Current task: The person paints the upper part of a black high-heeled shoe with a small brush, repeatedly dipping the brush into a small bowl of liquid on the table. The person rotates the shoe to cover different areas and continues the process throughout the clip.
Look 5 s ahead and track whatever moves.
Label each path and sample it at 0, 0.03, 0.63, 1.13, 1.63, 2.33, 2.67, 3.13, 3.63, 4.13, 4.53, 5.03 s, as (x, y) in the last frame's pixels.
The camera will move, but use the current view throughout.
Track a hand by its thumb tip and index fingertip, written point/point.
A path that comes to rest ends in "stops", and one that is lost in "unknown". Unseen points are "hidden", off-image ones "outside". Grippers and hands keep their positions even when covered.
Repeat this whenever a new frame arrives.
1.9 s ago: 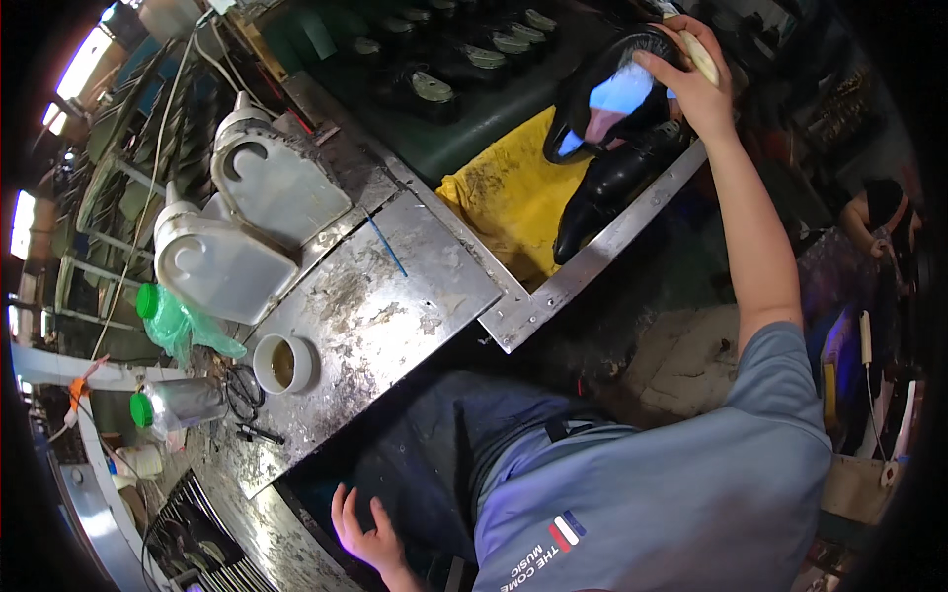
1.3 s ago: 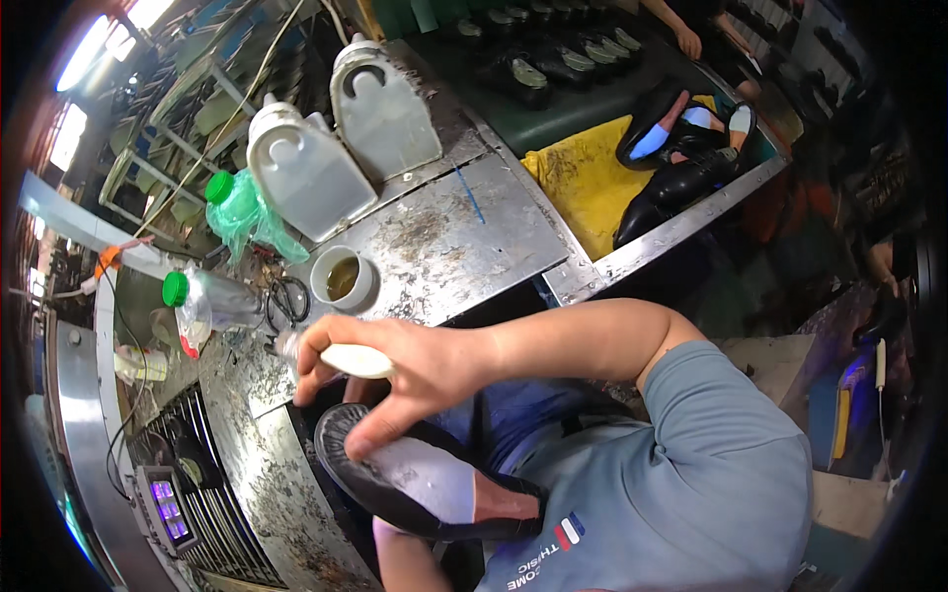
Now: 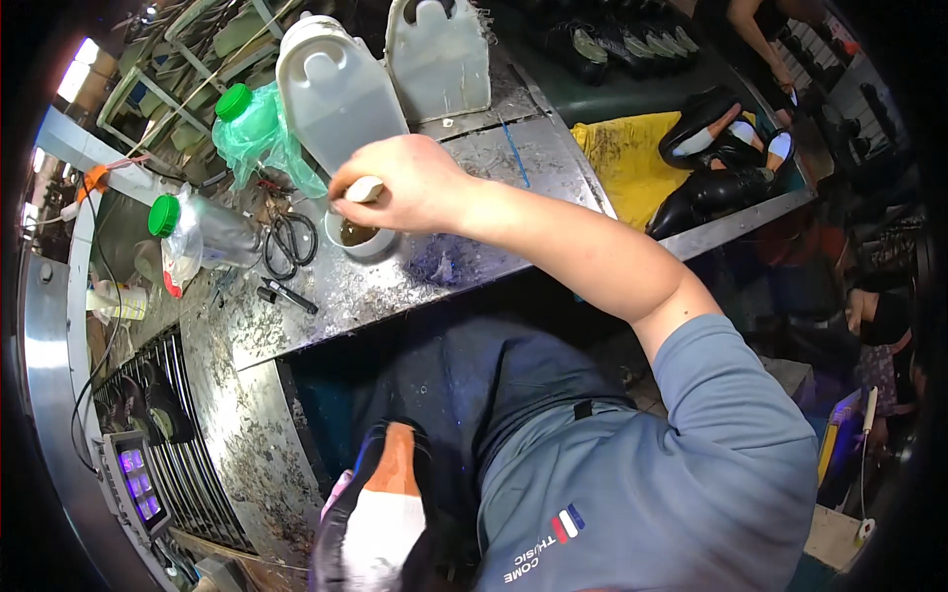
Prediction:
small brush with cream handle: (361, 192) (371, 189) (423, 341) (374, 418) (383, 433) (438, 439) (469, 448) (456, 459) (435, 471) (412, 456) (413, 456) (430, 468)
black leather shoe: (378, 518) (382, 511) (383, 507) (396, 521) (398, 525) (390, 516) (385, 510) (382, 506) (372, 506) (376, 496) (383, 498) (389, 502)
left hand: (391, 496)/(346, 486) (390, 497)/(344, 490) (370, 525)/(365, 517) (379, 537)/(372, 527) (380, 543)/(374, 533) (355, 519)/(350, 512) (353, 515)/(331, 496) (376, 505)/(314, 480) (423, 523)/(356, 487) (432, 538)/(373, 488) (401, 528)/(379, 484) (365, 514)/(378, 478)
right hand: (360, 210)/(362, 195) (347, 210)/(347, 193) (408, 381)/(387, 358) (356, 455)/(350, 437) (367, 473)/(360, 466) (417, 486)/(408, 482) (431, 487)/(420, 487) (406, 495)/(391, 492) (366, 489)/(347, 483) (367, 470)/(347, 466) (381, 476)/(360, 468) (401, 489)/(389, 483)

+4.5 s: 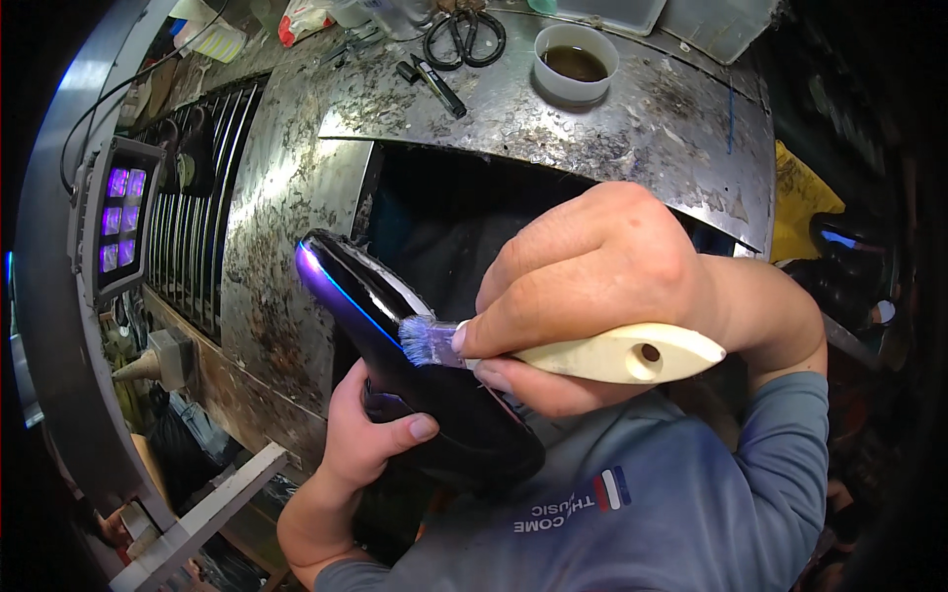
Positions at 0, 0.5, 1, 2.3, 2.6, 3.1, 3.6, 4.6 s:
small brush with cream handle: (570, 354) (561, 376) (626, 51) (582, 249) (533, 326) (571, 390) (607, 399) (681, 446)
black leather shoe: (415, 370) (419, 378) (422, 380) (432, 380) (431, 380) (407, 371) (406, 376) (413, 365)
left hand: (434, 423)/(417, 351) (398, 388)/(420, 343) (377, 400)/(398, 348) (393, 394)/(410, 341) (402, 393)/(420, 330) (382, 371)/(401, 335) (345, 363)/(389, 332) (376, 346)/(429, 315)
right hand: (496, 362)/(479, 340) (498, 386)/(491, 372) (600, 59)/(597, 44) (520, 276)/(518, 254) (476, 352)/(487, 318) (515, 389)/(514, 372) (548, 394)/(564, 375) (574, 403)/(605, 375)

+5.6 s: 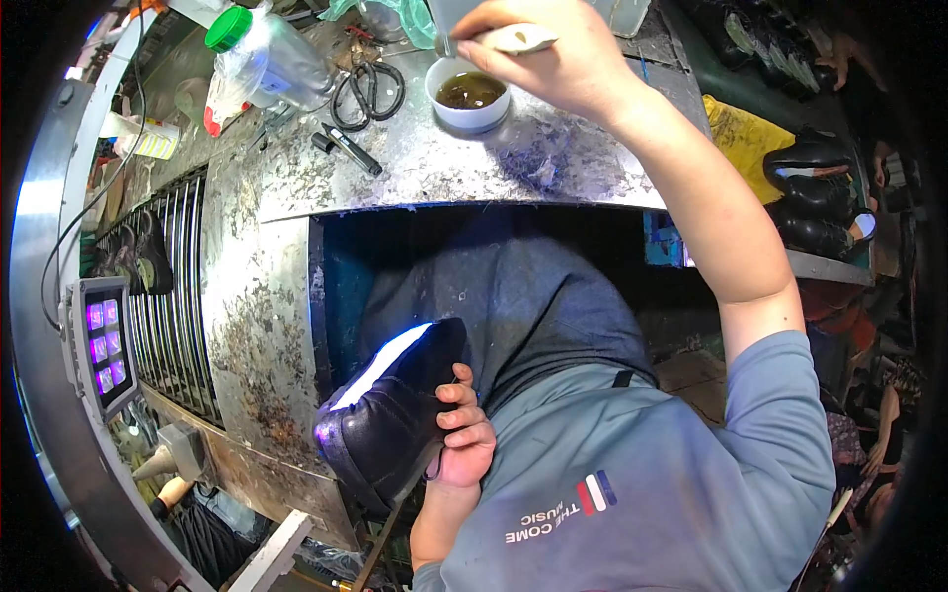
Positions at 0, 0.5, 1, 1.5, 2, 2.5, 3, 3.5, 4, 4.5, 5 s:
small brush with cream handle: (507, 40) (478, 310) (459, 441) (455, 410) (472, 400) (462, 376) (465, 323) (519, 235) (549, 219) (618, 199) (771, 192)
black leather shoe: (391, 411) (385, 433) (363, 471) (358, 466) (364, 464) (374, 461) (391, 451) (343, 442) (201, 354) (161, 259) hidden
left hand: (433, 391)/(455, 362) (429, 388)/(449, 368) (425, 384)/(432, 389) (434, 394)/(438, 415) (435, 403)/(437, 431) (448, 401)/(469, 400) (458, 414)/(473, 407) (362, 410)/(405, 399) (193, 356)/(176, 349) (166, 246)/(159, 253) (189, 250)/(178, 251)
right hand: (469, 56)/(474, 40) (409, 351)/(389, 337) (410, 447)/(400, 425) (405, 450)/(396, 423) (430, 439)/(424, 421) (453, 410)/(433, 401) (460, 369)/(434, 362) (489, 279)/(466, 252) (541, 248)/(519, 219) (587, 215)/(581, 186) (752, 174)/(754, 156)

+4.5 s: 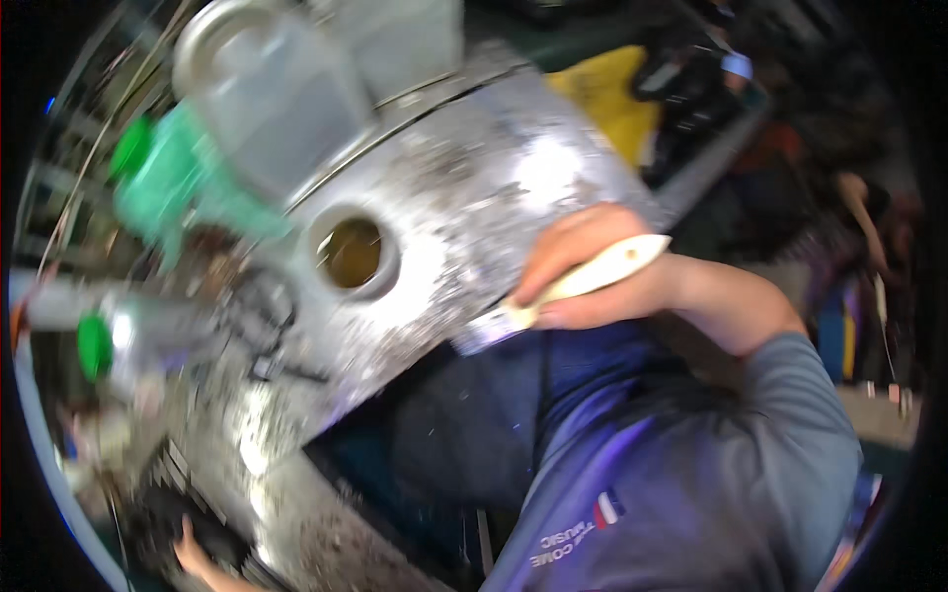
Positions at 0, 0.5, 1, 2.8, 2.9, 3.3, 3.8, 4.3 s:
small brush with cream handle: (566, 290) (671, 138) (663, 77) (309, 204) (307, 196) (354, 190) (521, 390) (541, 517)
black leather shoe: hidden (688, 76) (688, 76) (518, 561) (516, 563) outside (542, 583) (548, 587)
left hand: (184, 517)/(183, 524) (210, 517)/(201, 521) (272, 573)/(258, 576) (520, 561)/(492, 533) (520, 562)/(489, 535) (524, 557)/(491, 584) outside outside
right hand: (549, 325)/(525, 301) (647, 137)/(637, 116) (664, 94)/(660, 69) (300, 236)/(296, 219) (297, 238)/(291, 218) (330, 243)/(318, 220) (523, 441)/(475, 416) (535, 561)/(515, 551)

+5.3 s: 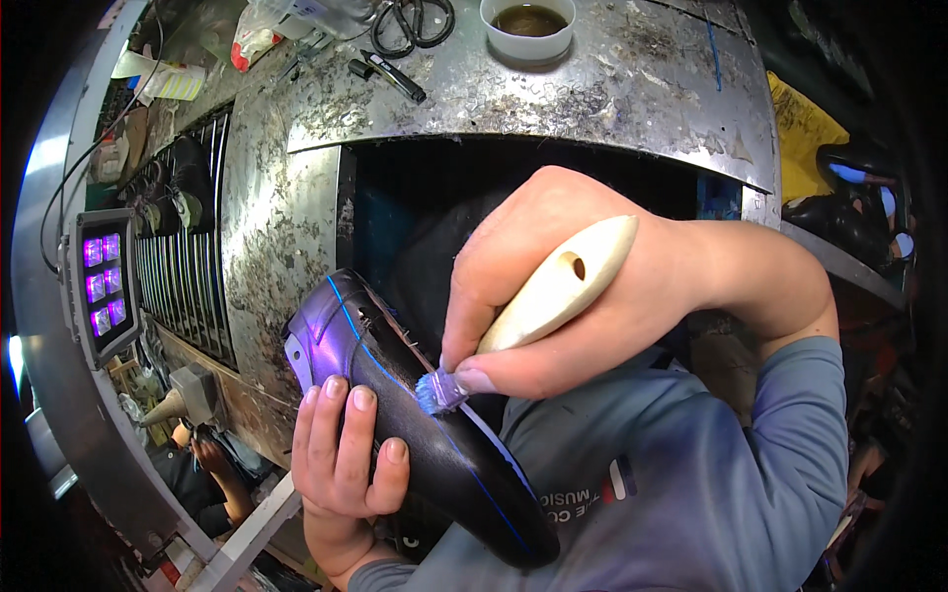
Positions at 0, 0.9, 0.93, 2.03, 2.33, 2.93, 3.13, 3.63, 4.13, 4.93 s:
small brush with cream handle: (530, 308) (662, 401) (667, 404) (643, 425) (578, 364) (548, 356) (552, 365) (565, 397) outside (541, 90)
black leather shoe: (422, 422) (417, 391) (417, 391) (397, 356) (404, 354) (428, 370) (426, 371) (414, 371) (430, 378) (429, 376)
left hand: (389, 440)/(393, 432) (360, 378)/(356, 359) (358, 377)/(355, 357) (475, 436)/(401, 345) (469, 443)/(405, 347) (424, 406)/(426, 335) (412, 396)/(427, 331) (405, 376)/(427, 334) (385, 398)/(407, 343) (368, 381)/(397, 333)
right hand: (479, 379)/(470, 368) (572, 436)/(560, 429) (574, 438)/(562, 430) (455, 429)/(429, 415) (478, 368)/(447, 355) (481, 369)/(456, 352) (490, 375)/(468, 357) (516, 411)/(512, 396) (546, 5)/outside (504, 133)/(482, 97)

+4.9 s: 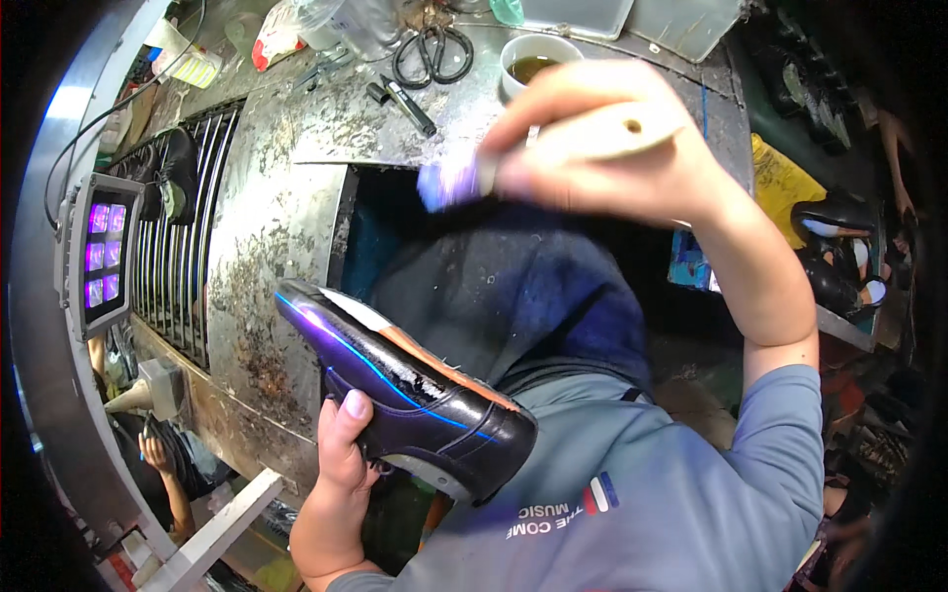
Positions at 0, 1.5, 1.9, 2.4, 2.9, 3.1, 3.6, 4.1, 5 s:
small brush with cream handle: (551, 151) (643, 452) (675, 477) (605, 46) (583, 33) (573, 52) (502, 391) (503, 394) (493, 381)
black leather shoe: (412, 397) (397, 395) (402, 390) (401, 378) (401, 380) (402, 381) (376, 451) (367, 455) (371, 446)
left hand: (356, 395)/(382, 353) (323, 377)/(371, 337) (342, 366)/(402, 326) (420, 365)/(475, 341) (438, 366)/(480, 340) (445, 364)/(481, 337) (418, 392)/(455, 381) (470, 375)/(453, 389) (472, 382)/(454, 417)
right hand: (516, 184)/(500, 150) (578, 437)/(583, 406) (578, 444)/(567, 410) (575, 60)/(575, 40) (548, 41)/(550, 25) (542, 62)/(540, 45) (424, 387)/(421, 369) (467, 409)/(481, 373) (471, 407)/(476, 393)

